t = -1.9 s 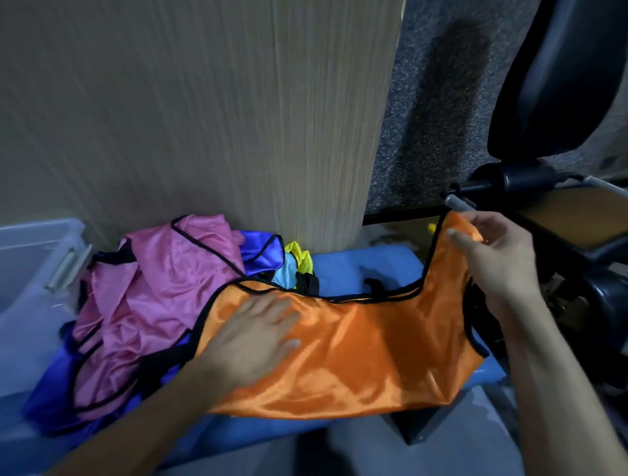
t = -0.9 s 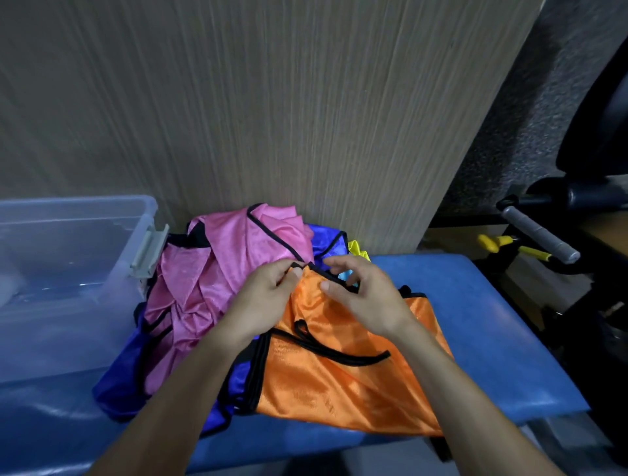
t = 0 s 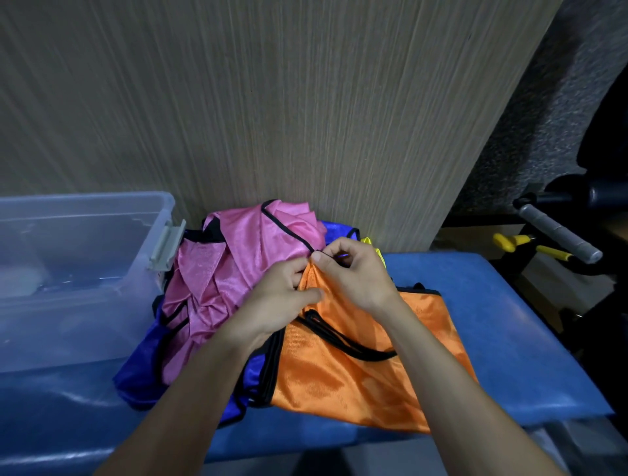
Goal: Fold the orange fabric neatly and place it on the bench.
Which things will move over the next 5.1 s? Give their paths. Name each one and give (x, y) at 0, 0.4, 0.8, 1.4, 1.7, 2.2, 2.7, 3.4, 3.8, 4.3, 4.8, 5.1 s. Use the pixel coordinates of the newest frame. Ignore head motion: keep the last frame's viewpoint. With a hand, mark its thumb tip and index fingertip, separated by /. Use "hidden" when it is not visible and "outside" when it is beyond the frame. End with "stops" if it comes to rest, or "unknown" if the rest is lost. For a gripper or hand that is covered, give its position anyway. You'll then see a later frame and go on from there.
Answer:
orange satin fabric with black trim: (358, 358) (361, 358) (359, 344) (381, 352) (383, 348) (480, 373) (486, 374) (419, 372) (425, 366) (423, 357) (438, 357) (525, 377)
left hand: (322, 293)/(329, 274) (304, 279)/(312, 262) (302, 275)/(307, 256) (320, 291)/(325, 254) (388, 369)/(380, 314) (458, 368)/(448, 328) (442, 348)/(441, 318) (378, 329)/(374, 290) (428, 394)/(428, 374) (403, 423)/(409, 377) (394, 390)/(405, 365) (487, 315)/(471, 314)
right hand: (313, 256)/(322, 264) (346, 281)/(362, 272) (376, 392)/(378, 361) (437, 333)/(458, 351) (430, 316)/(445, 324) (545, 340)/(542, 351) (544, 330)/(536, 319) (403, 387)/(397, 336) (422, 463)/(412, 370) (466, 418)/(441, 390) (476, 360)/(484, 380) (595, 309)/(571, 324)

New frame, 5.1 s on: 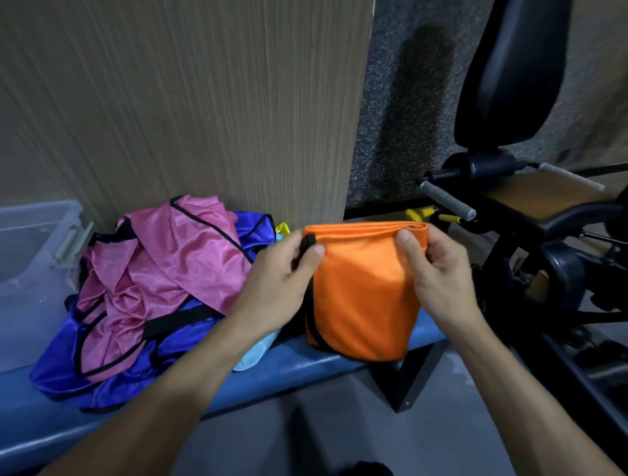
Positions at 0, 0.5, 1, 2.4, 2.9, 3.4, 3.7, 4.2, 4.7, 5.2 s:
orange satin fabric with black trim: (363, 290) (346, 292) (341, 279) (341, 282) (344, 280) (339, 280) (339, 285) stops
left hand: (324, 245)/(325, 252) (317, 247)/(321, 259) (345, 312)/(346, 308) (372, 316)/(372, 324) (358, 315)/(359, 320) (348, 308)/(359, 315) (317, 310)/(310, 308) (318, 350)/(310, 344) (324, 301)/(319, 301) (324, 296)/(318, 303)
right hand: (402, 231)/(396, 247) (368, 282)/(382, 255) (376, 322)/(365, 307) (379, 342)/(377, 339) (382, 311)/(389, 316) (364, 309)/(372, 299) (364, 307)/(361, 306) (342, 333)/(338, 309) (340, 329)/(345, 320) (372, 330)/(350, 305)

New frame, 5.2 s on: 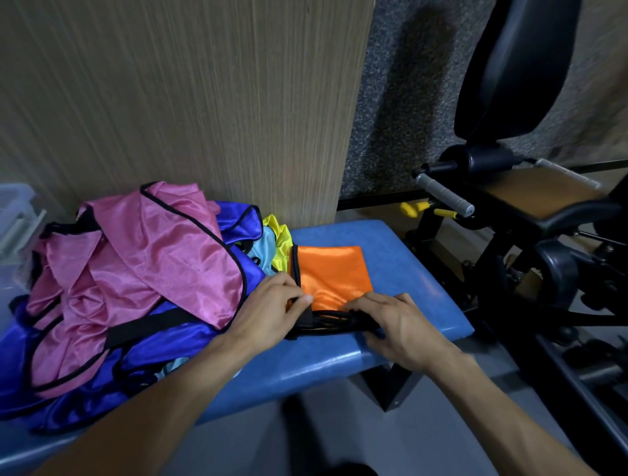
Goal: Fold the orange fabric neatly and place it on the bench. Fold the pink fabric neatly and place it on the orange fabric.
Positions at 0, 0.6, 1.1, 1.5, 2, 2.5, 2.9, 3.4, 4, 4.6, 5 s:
orange satin fabric with black trim: (333, 287) (344, 306) (346, 306) (338, 301) (337, 304) (333, 306) (342, 284) (361, 229) (362, 216) (350, 217) (350, 217)
left hand: (314, 298)/(308, 305) (319, 323)/(298, 334) (313, 283)/(288, 308) (311, 272)/(296, 303) (311, 270)/(303, 276) (314, 273)/(302, 284) (311, 258)/(300, 271) (333, 215)/(329, 225) (350, 241)/(351, 218) (169, 249)/(176, 238) (107, 283)/(120, 256)
right hand: (365, 337)/(342, 309) (381, 325)/(371, 313) (375, 278)/(376, 300) (375, 270)/(381, 282) (372, 271)/(375, 288) (370, 271)/(375, 289) (367, 258)/(377, 251) (358, 250)/(365, 230) (359, 238)/(367, 221) (245, 273)/(249, 259) (214, 295)/(235, 264)

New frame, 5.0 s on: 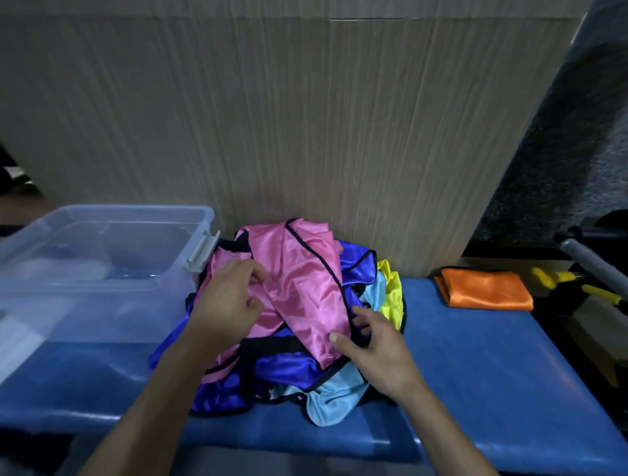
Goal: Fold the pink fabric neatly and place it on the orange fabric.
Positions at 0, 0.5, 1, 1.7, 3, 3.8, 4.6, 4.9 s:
pink satin fabric with black trim: (280, 287) (272, 283) (299, 255) (270, 286) (315, 301) (321, 316) (341, 343) (360, 310)
left hand: (250, 302)/(264, 282) (262, 345)/(260, 322) (240, 283)/(255, 277) (248, 105)/(267, 107) (231, 197)/(241, 214) (269, 125)/(296, 135) (300, 147)/(322, 130) (272, 47)/(305, 25)
right hand: (330, 337)/(350, 308) (315, 303)/(324, 319) (376, 183)/(364, 192) (277, 255)/(278, 226) (418, 226)/(397, 242) (296, 388)/(329, 412) (411, 393)/(411, 397) (491, 214)/(455, 207)

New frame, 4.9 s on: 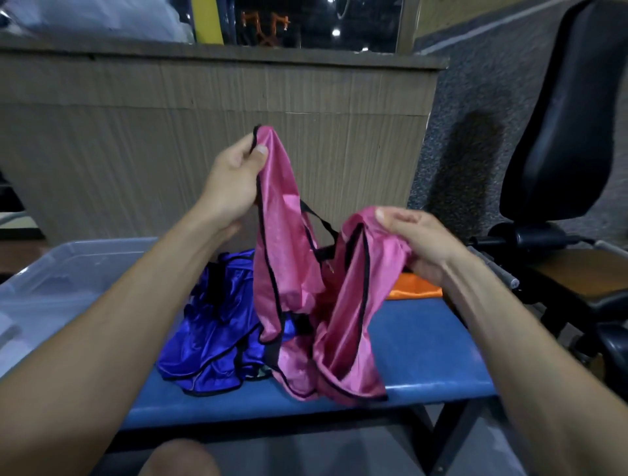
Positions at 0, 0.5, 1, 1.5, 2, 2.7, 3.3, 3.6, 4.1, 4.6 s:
pink satin fabric with black trim: (319, 290) (298, 307) (292, 313) (302, 300) (296, 313) (275, 280) (271, 296) (291, 341) (319, 378) (331, 363)
left hand: (264, 147)/(279, 136) (254, 145)/(272, 146) (291, 216)/(293, 218) (269, 207)/(258, 215) (297, 189)/(285, 208) (187, 90)/(199, 115) (282, 170)/(291, 173) (324, 261)/(330, 265) (318, 375)/(318, 372) (291, 309)/(280, 310)
right hand: (372, 220)/(361, 220) (349, 179)/(341, 179) (302, 198)/(300, 186) (345, 201)/(349, 206) (319, 180)/(308, 204) (395, 215)/(382, 202) (342, 311)/(348, 280) (309, 291)/(316, 311) (373, 317)/(353, 307) (385, 271)/(382, 251)

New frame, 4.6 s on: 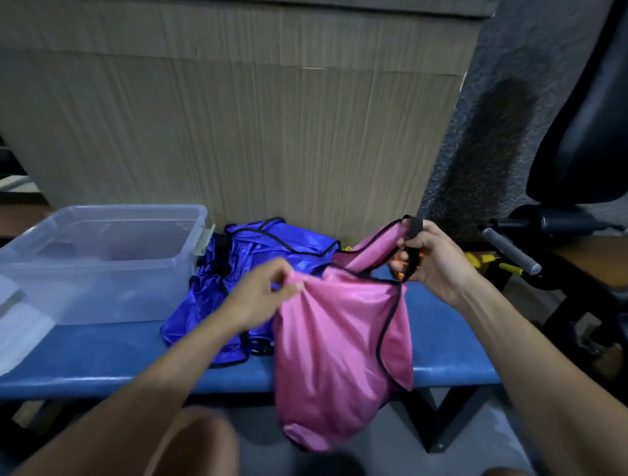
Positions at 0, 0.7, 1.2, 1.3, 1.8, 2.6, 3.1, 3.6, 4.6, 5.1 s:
pink satin fabric with black trim: (341, 343) (257, 229) (300, 243) (300, 256) (302, 279) (307, 285) (309, 276) (295, 288) (295, 232) (276, 255)
left hand: (301, 286)/(289, 286) (285, 19)/outside (272, 122)/(269, 112) (285, 170)/(275, 146) (261, 314)/(263, 296) (301, 371)/(288, 352) (304, 326)/(296, 331) (311, 254)/(305, 250) (153, 4)/(132, 19) (183, 89)/(179, 98)
right hand: (404, 250)/(403, 228) (311, 249)/(317, 228) (353, 210)/(342, 212) (350, 236)/(341, 235) (385, 273)/(401, 258) (382, 322)/(381, 311) (340, 329)/(345, 319) (313, 268)/(322, 260) (388, 149)/(380, 135) (466, 84)/(451, 92)

